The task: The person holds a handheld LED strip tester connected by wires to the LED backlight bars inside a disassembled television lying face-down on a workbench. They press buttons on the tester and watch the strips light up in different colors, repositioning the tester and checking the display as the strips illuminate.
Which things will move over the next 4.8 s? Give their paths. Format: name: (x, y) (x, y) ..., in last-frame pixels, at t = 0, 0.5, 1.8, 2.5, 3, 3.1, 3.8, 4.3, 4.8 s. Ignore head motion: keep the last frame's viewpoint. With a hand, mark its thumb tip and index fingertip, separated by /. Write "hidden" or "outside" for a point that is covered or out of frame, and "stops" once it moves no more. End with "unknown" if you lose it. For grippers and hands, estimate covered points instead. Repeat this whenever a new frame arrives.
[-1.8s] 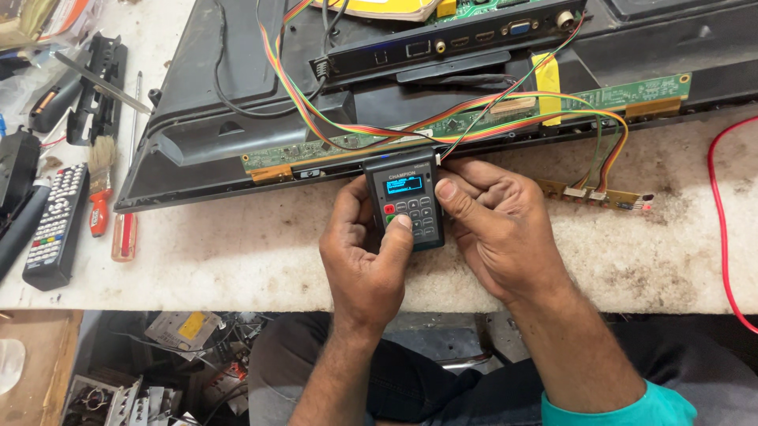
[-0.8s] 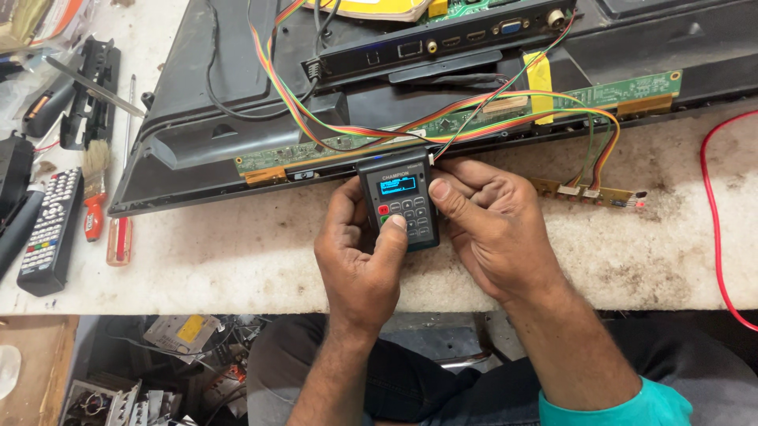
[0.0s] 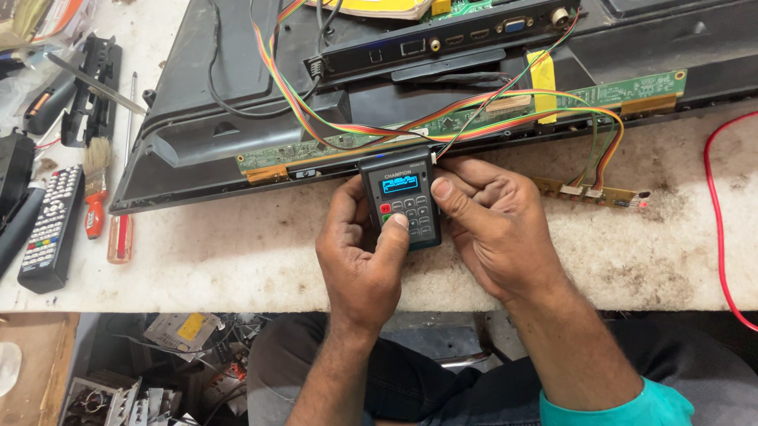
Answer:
left hand: (399, 217)/(385, 175) (399, 217)/(385, 175) (388, 224)/(379, 173) (384, 221)/(380, 173) (384, 218)/(379, 172) (383, 214)/(380, 173) (386, 226)/(380, 172) (382, 211)/(381, 175) (383, 221)/(380, 174)

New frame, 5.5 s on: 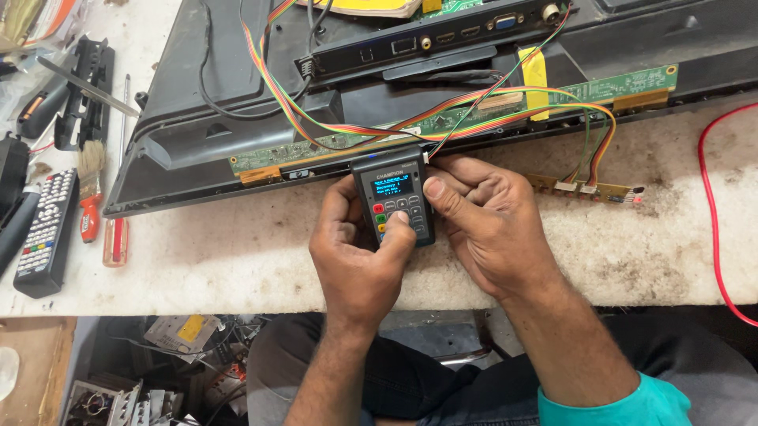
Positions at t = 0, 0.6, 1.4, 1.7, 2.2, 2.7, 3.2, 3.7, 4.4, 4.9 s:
left hand: (401, 213)/(379, 176) (389, 216)/(378, 175) (376, 209)/(376, 174) (392, 216)/(377, 176) (397, 202)/(379, 179) (399, 213)/(377, 175) (385, 222)/(377, 173) (380, 222)/(374, 173) stops

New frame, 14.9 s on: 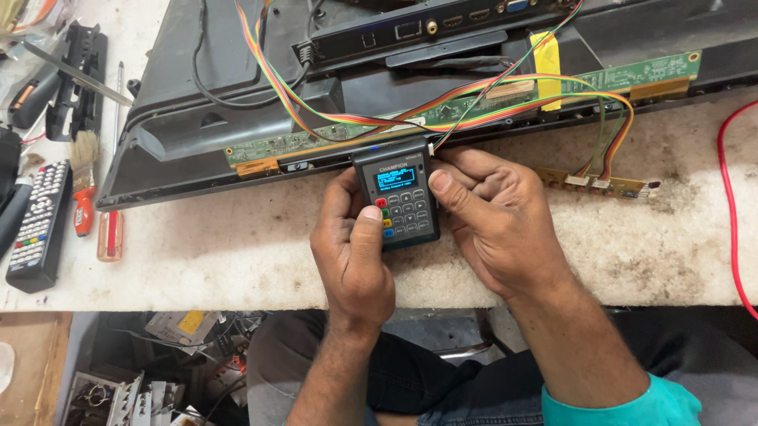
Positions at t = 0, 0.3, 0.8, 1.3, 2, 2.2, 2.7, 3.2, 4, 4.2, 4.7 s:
handheld tester with keypad and blue display: (399, 198) (398, 197) (399, 197) (398, 197) (399, 196) (398, 197) (389, 198) (384, 199) (361, 171) (337, 117) (288, 14)
black flat-screen television with exposed circuit boards: (430, 53) (430, 53) (430, 53) (430, 53) (430, 53) (430, 53) (430, 53) (430, 53) (412, 37) (347, 2) outside
left hand: (371, 212)/(376, 166) (371, 212)/(376, 165) (372, 214)/(374, 165) (372, 215)/(375, 164) (376, 213)/(375, 165) (378, 213)/(375, 164) (371, 211)/(368, 165) (365, 215)/(363, 166) (324, 173)/(338, 145) (290, 124)/(304, 107) (245, 34)/(266, 37)
right hand: (438, 176)/(415, 147) (438, 175)/(415, 146) (438, 176)/(416, 146) (438, 175)/(416, 146) (439, 176)/(416, 147) (438, 176)/(415, 146) (429, 178)/(410, 147) (424, 180)/(404, 148) (424, 137)/(387, 147) (408, 78)/(373, 103) outside

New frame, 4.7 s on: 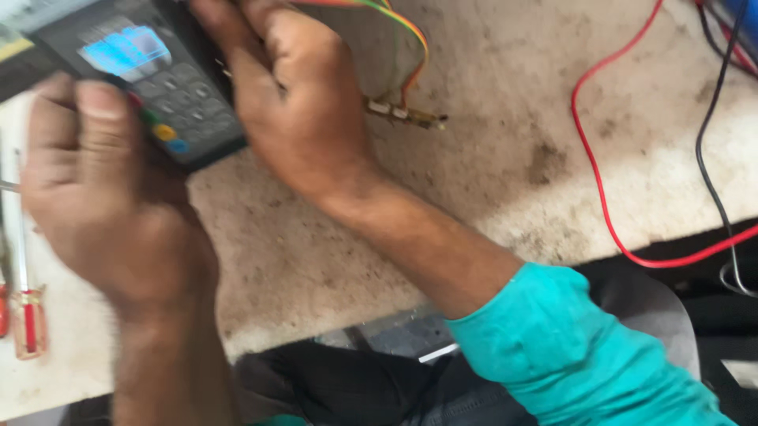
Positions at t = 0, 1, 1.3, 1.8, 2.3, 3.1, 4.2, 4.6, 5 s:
handheld tester with keypad and blue display: (148, 77) (291, 148) (289, 150) (281, 152) (264, 141) (225, 105) (205, 118) (248, 122) (261, 121)
black flat-screen television with exposed circuit boards: (24, 24) (213, 0) outside (202, 1) outside outside (79, 80) (153, 36) (188, 13)
left hand: (107, 106)/(134, 102) (276, 187)/(232, 123) (274, 189)/(233, 126) (262, 187)/(229, 128) (247, 177)/(215, 124) (200, 148)/(198, 120) (190, 162)/(181, 152) (233, 166)/(216, 151) (243, 163)/(227, 142)
right hand: (207, 3)/(214, 43) (312, 66)/(286, 66) (312, 70)/(288, 66) (309, 77)/(288, 75) (303, 74)/(276, 69) (259, 217)/(276, 61) (223, 211)/(265, 55) (242, 209)/(280, 66) (247, 206)/(286, 73)

